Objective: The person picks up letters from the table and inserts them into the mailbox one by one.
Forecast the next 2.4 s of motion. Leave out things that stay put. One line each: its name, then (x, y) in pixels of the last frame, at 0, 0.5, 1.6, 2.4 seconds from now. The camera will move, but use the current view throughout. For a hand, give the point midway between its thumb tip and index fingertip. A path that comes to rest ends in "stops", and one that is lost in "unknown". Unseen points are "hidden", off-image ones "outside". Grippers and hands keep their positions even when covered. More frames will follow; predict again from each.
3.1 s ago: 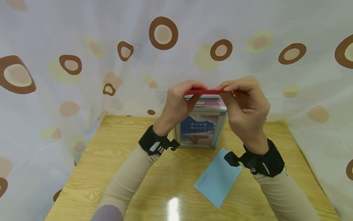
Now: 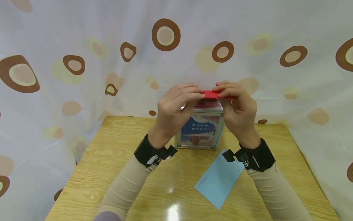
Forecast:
red envelope: (208, 96) (208, 102) (203, 107) (203, 108)
left hand: (206, 97) (208, 99) (200, 112) (201, 115)
right hand: (221, 95) (219, 98) (218, 113) (216, 116)

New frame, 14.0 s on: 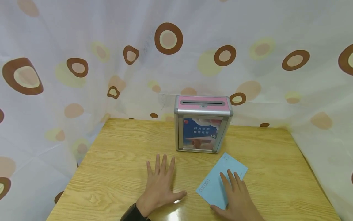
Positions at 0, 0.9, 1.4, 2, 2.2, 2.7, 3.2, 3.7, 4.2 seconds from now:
light blue envelope: (222, 183) (214, 181) (197, 182) (201, 187) (200, 184) (205, 166) (206, 143) (212, 119) (217, 101)
left hand: (184, 172) (199, 190) (195, 186) (196, 181) (199, 178) (203, 156) (204, 134) (204, 112) (208, 100)
right hand: (218, 186) (212, 203) (211, 195) (214, 183) (213, 179) (216, 162) (218, 140) (223, 115) (229, 99)

